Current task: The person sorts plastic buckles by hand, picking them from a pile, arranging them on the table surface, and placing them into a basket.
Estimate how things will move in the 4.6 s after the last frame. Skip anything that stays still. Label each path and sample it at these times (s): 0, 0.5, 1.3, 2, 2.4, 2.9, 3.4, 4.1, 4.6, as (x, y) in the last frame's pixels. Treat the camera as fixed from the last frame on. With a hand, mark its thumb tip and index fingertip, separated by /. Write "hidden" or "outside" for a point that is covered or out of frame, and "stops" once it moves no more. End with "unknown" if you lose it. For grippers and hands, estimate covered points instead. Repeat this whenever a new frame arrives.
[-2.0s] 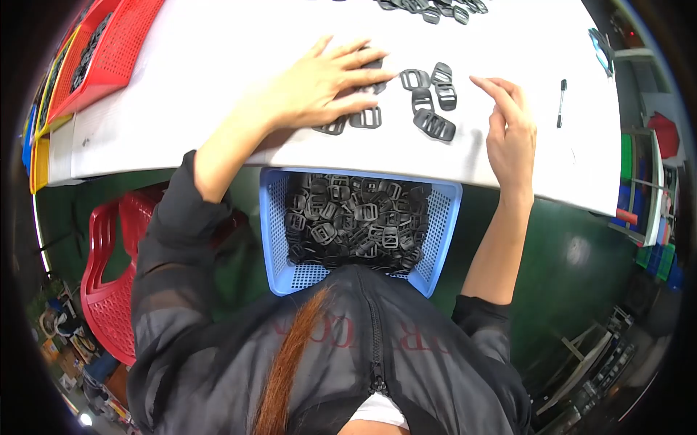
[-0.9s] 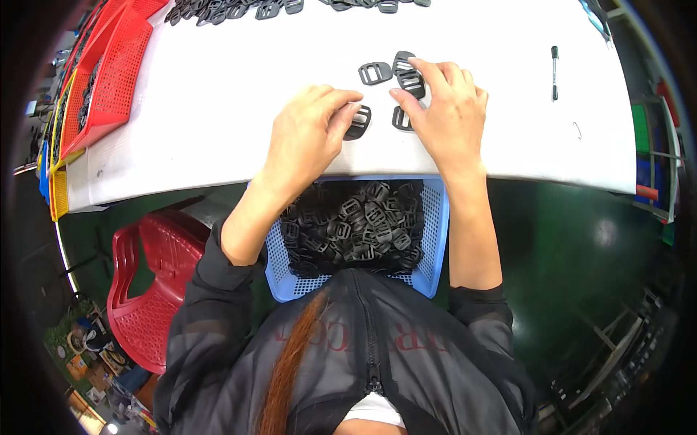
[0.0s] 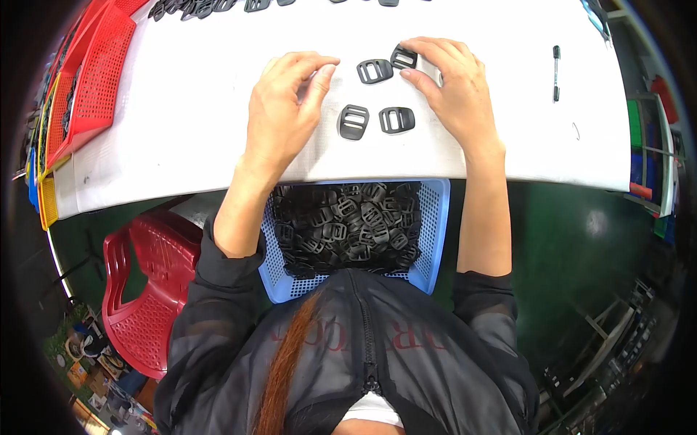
black plastic buckle: hidden hidden hidden hidden hidden hidden (360, 144) (286, 148) (286, 148)
black plastic buckle: hidden hidden hidden hidden hidden hidden hidden (303, 93) (295, 109)
left hand: (329, 71)/(334, 62) (319, 61)/(327, 47) (369, 24)/outside (326, 135)/(310, 77) (293, 161)/(285, 128) (377, 141)/(381, 124) (287, 147)/(286, 120) (289, 110)/(279, 92) (282, 75)/(276, 58)
right hand: (409, 72)/(407, 43) (338, 117)/(342, 68) outside (369, 99)/(358, 76) (402, 165)/(407, 138) (427, 132)/(436, 110) (368, 127)/(371, 112) (307, 106)/(308, 85) (315, 49)/(304, 36)

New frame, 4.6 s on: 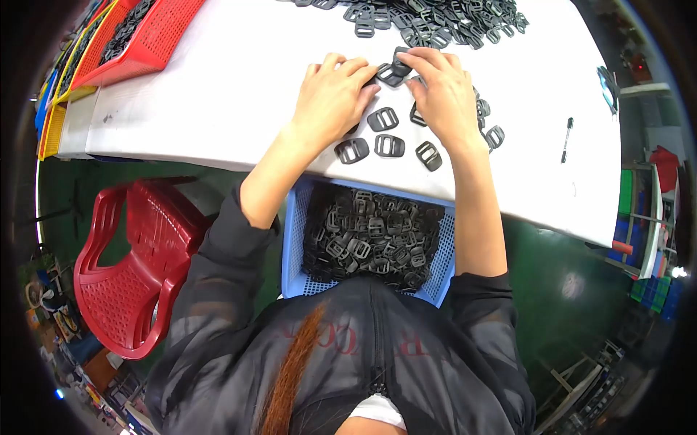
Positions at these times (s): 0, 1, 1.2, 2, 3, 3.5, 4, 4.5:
black plastic buckle: hidden hidden hidden (425, 83) (425, 83) (425, 83) (425, 83) (431, 64)
black plastic buckle: hidden hidden hidden hidden hidden hidden (435, 147) (417, 152)
left hand: (375, 87)/(373, 71) (383, 78)/(380, 75) (379, 83)/(374, 81) (325, 129)/(337, 112) (405, 230)/(423, 206) (435, 123)/(445, 102) (411, 135)/(422, 113) (389, 80)/(392, 75)
right hand: (408, 77)/(403, 62) (405, 63)/(406, 58) (411, 90)/(397, 78) (443, 186)/(428, 153) (465, 219)/(457, 195) (447, 147)/(468, 128) (449, 154)/(451, 150) (442, 68)/(437, 60)

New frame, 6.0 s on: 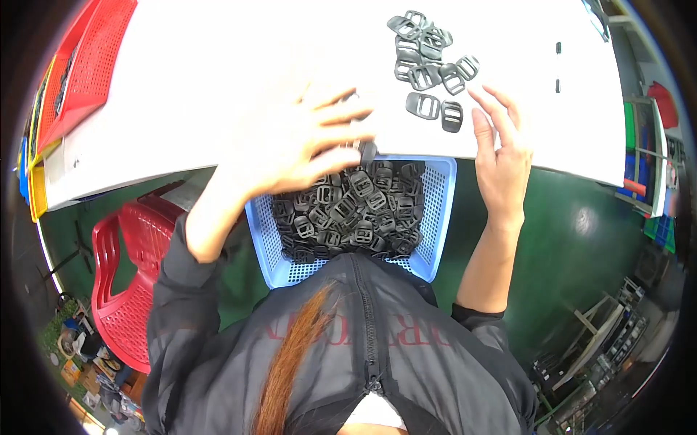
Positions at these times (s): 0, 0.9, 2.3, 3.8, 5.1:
black plastic buckle: hidden hidden (390, 56) (379, 153) (312, 97)
left hand: (350, 160)/(371, 131) (381, 83)/(391, 63) (377, 40)/(381, 51) (360, 151)/(376, 148) (407, 28)/(426, 19)
right hand: (471, 114)/(471, 91) (426, 88)/(429, 73) (412, 51)/(402, 58) (381, 146)/(352, 135) (477, 45)/(465, 22)

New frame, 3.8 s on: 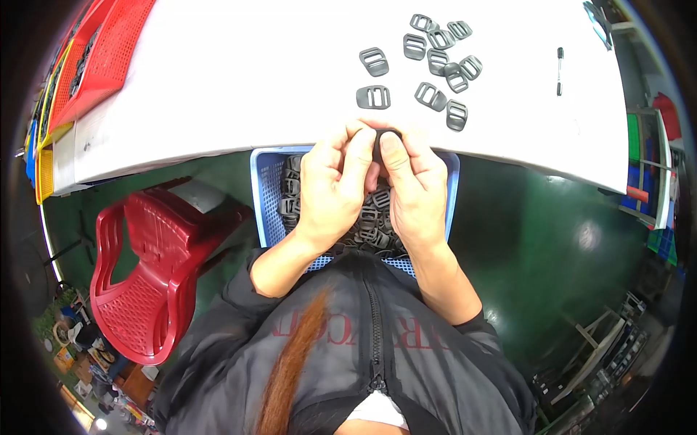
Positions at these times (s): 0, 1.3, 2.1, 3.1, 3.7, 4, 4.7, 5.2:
black plastic buckle: (386, 141) (324, 90) (324, 90) hidden hidden hidden hidden hidden
black plastic buckle: (456, 114) (456, 114) (456, 114) (420, 117) hidden hidden hidden hidden
left hand: (369, 135)/(383, 134) (415, 31)/(433, 22) (281, 47)/(290, 38) (406, 65)/(412, 38) (287, 1)/outside outside (343, 63)/(341, 28) (317, 107)/(316, 74)
right hand: (388, 129)/(361, 121) (481, 47)/(469, 26) (470, 86)/(474, 74) (406, 88)/(427, 47) (468, 28)/(479, 4) outside (423, 54)/(428, 30) (377, 105)/(382, 72)

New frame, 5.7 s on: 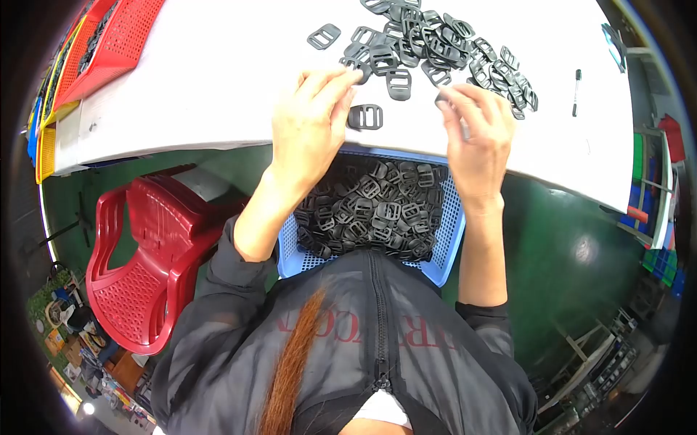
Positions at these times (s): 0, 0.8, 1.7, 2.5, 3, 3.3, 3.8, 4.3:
black plastic buckle: (323, 36) (323, 36) (305, 57) hidden hidden hidden hidden hidden
black plastic buckle: (365, 116) (365, 116) (365, 116) (410, 140) hidden hidden hidden hidden
black plastic buckle: hidden (332, 105) (332, 105) (381, 146) hidden hidden hidden hidden
black plastic buckle: (399, 84) (359, 89) (358, 91) hidden hidden hidden hidden hidden
black plastic buckle: hidden hidden hidden hidden hidden (474, 113) (474, 144) hidden
left hand: (350, 95)/(358, 73) (311, 75)/(335, 48) (290, 52)/(296, 41) (369, 131)/(386, 102) (457, 102)/(479, 88) (436, 114)/(462, 105) (436, 126)/(467, 119) (485, 96)/(491, 81)
right hand: (442, 107)/(442, 90) (393, 97)/(366, 73) (411, 94)/(374, 67) (436, 168)/(424, 134) (512, 137)/(507, 103) (492, 146)/(484, 115) (486, 166)/(481, 138) (511, 126)/(525, 111)

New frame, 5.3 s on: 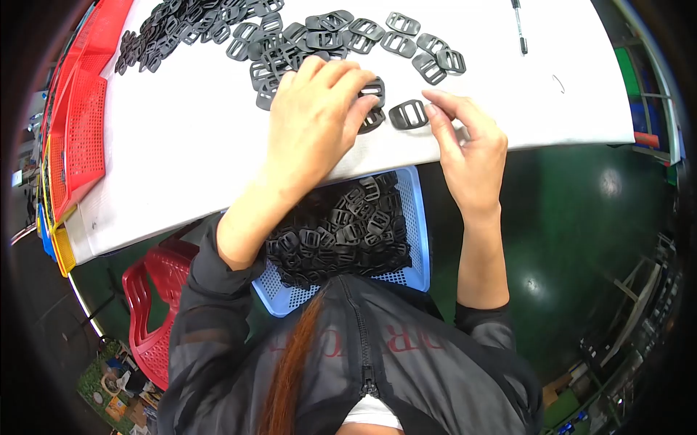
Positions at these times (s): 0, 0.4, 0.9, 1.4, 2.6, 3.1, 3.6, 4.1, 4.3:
black plastic buckle: (408, 114) (401, 129) (401, 129) (401, 129) (401, 129) hidden hidden hidden hidden
black plastic buckle: (370, 119) (365, 117) (365, 117) (365, 117) (341, 143) hidden hidden hidden hidden
black plastic buckle: (429, 69) (412, 90) (410, 98) (410, 98) (400, 110) hidden hidden hidden hidden
black plastic buckle: (403, 23) (403, 23) (403, 23) (412, 21) (392, 47) hidden hidden hidden hidden
black plastic buckle: hidden hidden hidden hidden hidden hidden (386, 85) (374, 87) (369, 128)
black plastic buckle: hidden hidden hidden hidden hidden hidden (328, 86) (328, 86) (313, 141)
left hand: (372, 105)/(370, 80) (380, 77)/(380, 69) (377, 88)/(402, 67) (360, 54)/(367, 28) (331, 142)/(343, 102) (264, 158)/(279, 138) (258, 110)/(263, 86) (307, 77)/(308, 60) (304, 132)/(309, 119)
right hand: (427, 112)/(429, 94) (435, 106)/(420, 81) (456, 62)/(437, 35) (415, 26)/(414, 25) (366, 87)/(378, 46) (320, 137)/(316, 111) (400, 81)/(400, 71) (363, 62)/(354, 40) (374, 101)/(371, 90)

